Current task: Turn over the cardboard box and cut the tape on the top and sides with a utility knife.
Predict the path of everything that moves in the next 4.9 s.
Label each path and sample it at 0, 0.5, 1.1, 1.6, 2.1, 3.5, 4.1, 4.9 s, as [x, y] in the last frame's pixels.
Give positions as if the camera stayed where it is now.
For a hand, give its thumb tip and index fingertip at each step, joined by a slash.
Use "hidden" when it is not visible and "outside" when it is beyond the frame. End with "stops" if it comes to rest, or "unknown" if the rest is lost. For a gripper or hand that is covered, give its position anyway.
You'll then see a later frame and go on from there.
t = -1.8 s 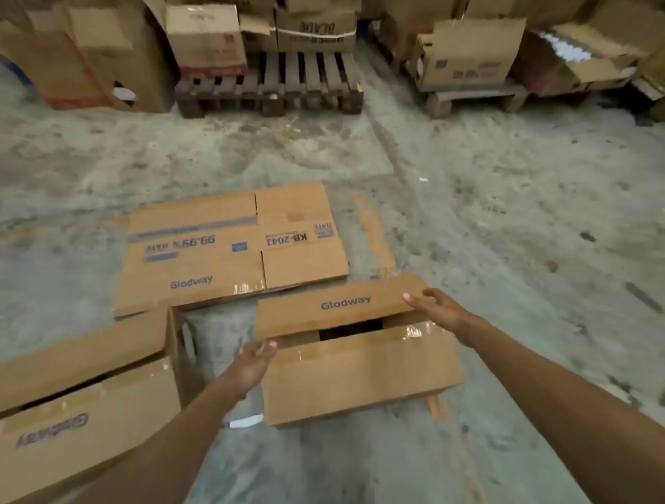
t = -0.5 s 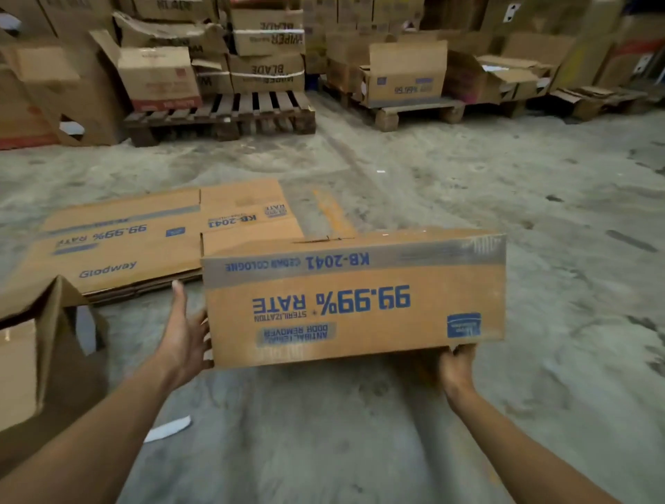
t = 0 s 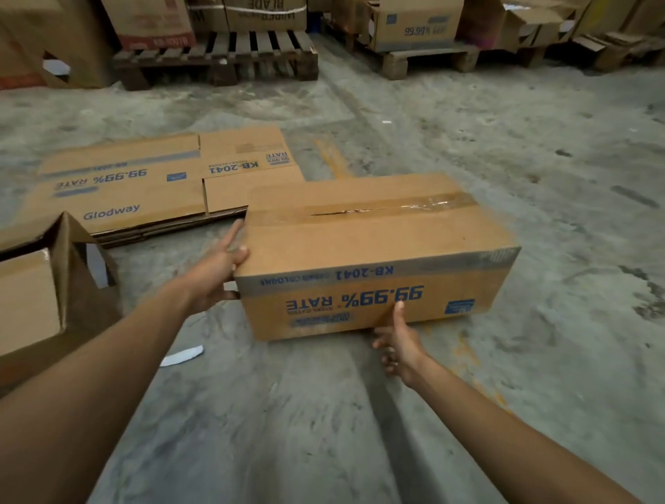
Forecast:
taped brown cardboard box: [374, 255] [382, 249] [371, 249] [387, 250] [387, 272] [409, 242] [416, 240] [417, 239]
white utility knife: [181, 356] [181, 356] [237, 338] [297, 319] [387, 247] [436, 232] [438, 306] [434, 306]
left hand: [246, 246]/[249, 227] [279, 269]/[273, 239] [276, 267]/[270, 240] [280, 247]/[268, 232] [274, 234]/[270, 242] [369, 279]/[359, 254] [398, 273]/[382, 261] [403, 280]/[380, 264]
right hand: [396, 301]/[372, 331] [280, 334]/[291, 339] [210, 351]/[203, 342] [309, 327]/[315, 328] [397, 256]/[394, 262] [442, 246]/[428, 245] [438, 307]/[437, 315] [435, 303]/[439, 309]

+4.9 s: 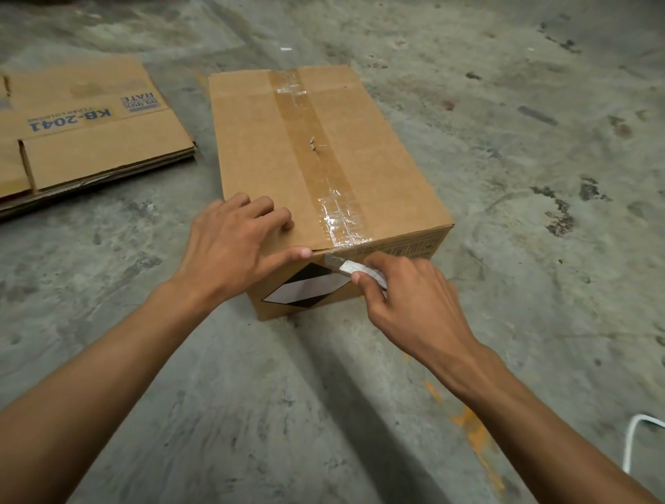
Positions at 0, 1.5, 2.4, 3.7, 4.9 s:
white utility knife: [356, 270] [366, 261] [411, 272] [396, 273] [361, 267]
left hand: [311, 245]/[283, 227] [309, 239]/[282, 237] [338, 243]/[322, 206] [338, 241]/[319, 210] [312, 215]/[308, 194]
right hand: [355, 268]/[363, 273] [362, 261]/[369, 268] [419, 269]/[399, 295] [406, 269]/[387, 295] [367, 259]/[348, 277]

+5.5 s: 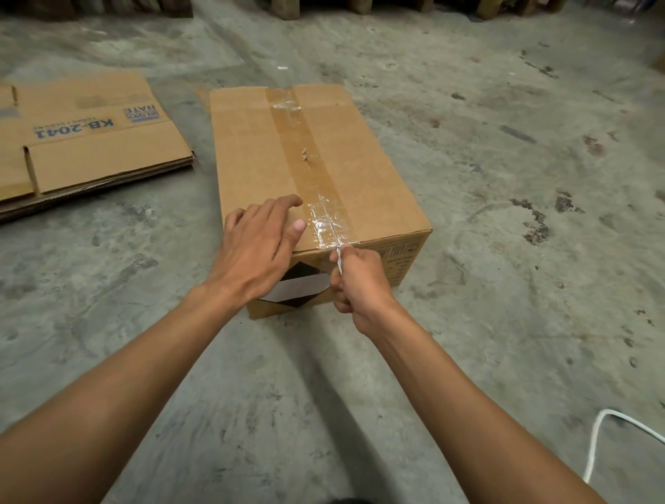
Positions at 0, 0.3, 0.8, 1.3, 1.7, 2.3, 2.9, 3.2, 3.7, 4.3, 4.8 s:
taped brown cardboard box: [315, 195] [319, 194] [315, 193] [307, 198] [328, 221] [293, 224] [314, 237] [320, 230] [317, 210] stops
white utility knife: [340, 260] [341, 257] [356, 271] [335, 200] [308, 230] [309, 196] [311, 245] [346, 214] [417, 194] [404, 289] [402, 301]
left hand: [299, 215]/[299, 200] [292, 209]/[296, 190] [300, 219]/[303, 199] [283, 234]/[283, 219] [197, 184]/[157, 203] [205, 200]/[163, 183] [195, 179]/[179, 190] [264, 196]/[240, 173] [351, 252]/[323, 222] [362, 278]/[330, 241] [351, 276]/[317, 246]
right hand: [348, 249]/[332, 261] [346, 253]/[331, 273] [359, 267]/[351, 287] [342, 200]/[339, 226] [300, 220]/[291, 242] [304, 188]/[291, 210] [308, 238]/[300, 275] [348, 207]/[328, 228] [417, 192]/[390, 200] [398, 291]/[394, 291] [397, 302]/[393, 300]

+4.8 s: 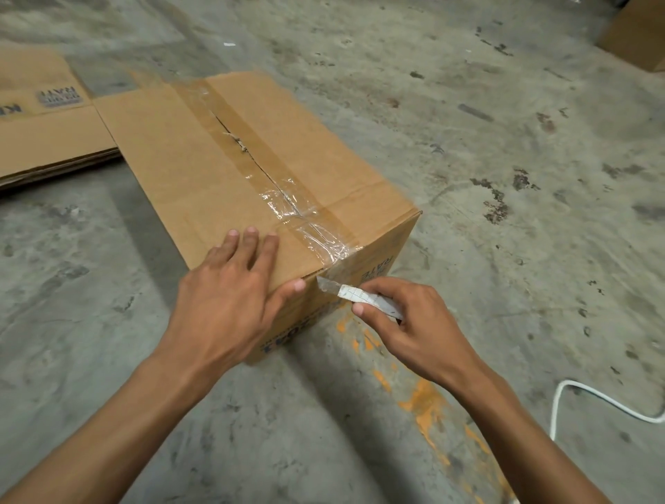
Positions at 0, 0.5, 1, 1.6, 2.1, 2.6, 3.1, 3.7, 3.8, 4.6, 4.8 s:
white utility knife: [359, 296] [354, 296] [354, 278] [354, 279] [390, 272] [375, 289] [374, 285] [371, 282] [372, 276] [350, 274] [346, 273]
left hand: [300, 274]/[265, 242] [296, 274]/[261, 247] [294, 274]/[260, 249] [289, 274]/[255, 254] [291, 274]/[256, 254] [288, 277]/[255, 254] stops
right hand: [353, 298]/[350, 295] [348, 297]/[345, 293] [347, 277]/[349, 281] [349, 277]/[350, 271] [398, 273]/[384, 305] [383, 286]/[366, 321] [382, 285]/[366, 316] [376, 287]/[360, 310] [378, 281]/[360, 310] [355, 272]/[343, 296] [347, 271]/[339, 293]

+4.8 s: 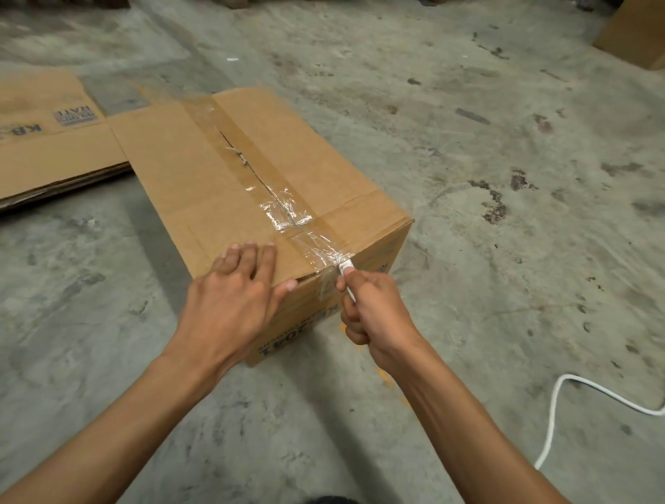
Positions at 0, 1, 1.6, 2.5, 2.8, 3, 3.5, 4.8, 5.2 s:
taped brown cardboard box: [263, 211] [264, 218] [289, 253] [256, 213] [256, 216] [258, 214] [261, 211] [284, 235] [281, 234]
white utility knife: [346, 272] [310, 229] [286, 193] [198, 121] [195, 121] [191, 120] [196, 123] [240, 162] [265, 203]
left hand: [289, 277]/[259, 257] [263, 225]/[256, 208] [215, 189]/[224, 185] [197, 155]/[182, 129] [195, 156]/[181, 129] [192, 154]/[180, 129] [188, 154]/[177, 129] [188, 151]/[178, 129] [185, 145]/[184, 142]
right hand: [347, 270]/[339, 291] [317, 231]/[317, 270] [296, 196]/[304, 225] [204, 126]/[215, 128] [195, 128]/[208, 121] [190, 127]/[202, 120] [198, 131]/[210, 127] [255, 167]/[266, 178] [271, 207]/[277, 224]

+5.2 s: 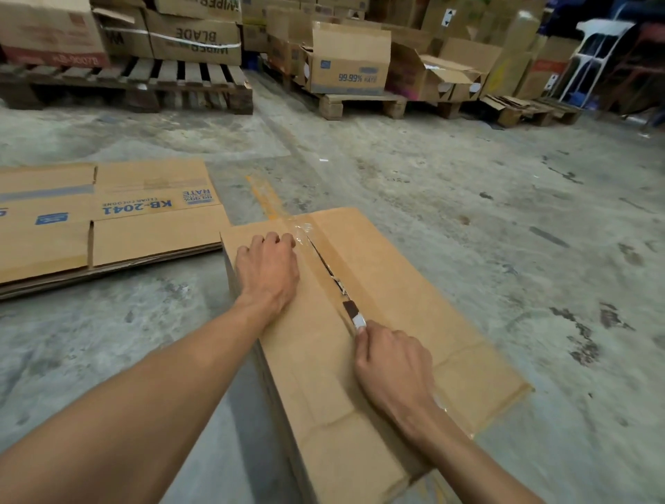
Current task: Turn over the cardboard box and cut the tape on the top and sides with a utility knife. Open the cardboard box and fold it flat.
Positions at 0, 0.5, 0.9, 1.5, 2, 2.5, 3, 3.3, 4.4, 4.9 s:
taped brown cardboard box: [359, 343] [353, 345] [354, 334] [346, 326] [348, 327] [350, 328] [352, 330] [353, 333] [350, 337] [374, 326]
white utility knife: [356, 318] [359, 303] [369, 316] [406, 367] [424, 387] [440, 416] [443, 416] [447, 440] outside outside
left hand: [291, 248]/[289, 242] [322, 296]/[310, 270] [322, 280]/[312, 258] [321, 275]/[313, 254] [367, 307]/[348, 279] [387, 323]/[358, 284] [389, 329]/[373, 332] [389, 334]/[381, 333] [396, 357]/[391, 356] [401, 361]/[393, 324]
right hand: [364, 325]/[364, 340] [363, 314]/[366, 323] [380, 322]/[381, 316] [420, 373]/[419, 369] [431, 392]/[440, 405] [441, 420]/[458, 448] [440, 414]/[466, 455] [448, 443]/[478, 486] [440, 411]/[443, 339] [530, 296]/[506, 305]

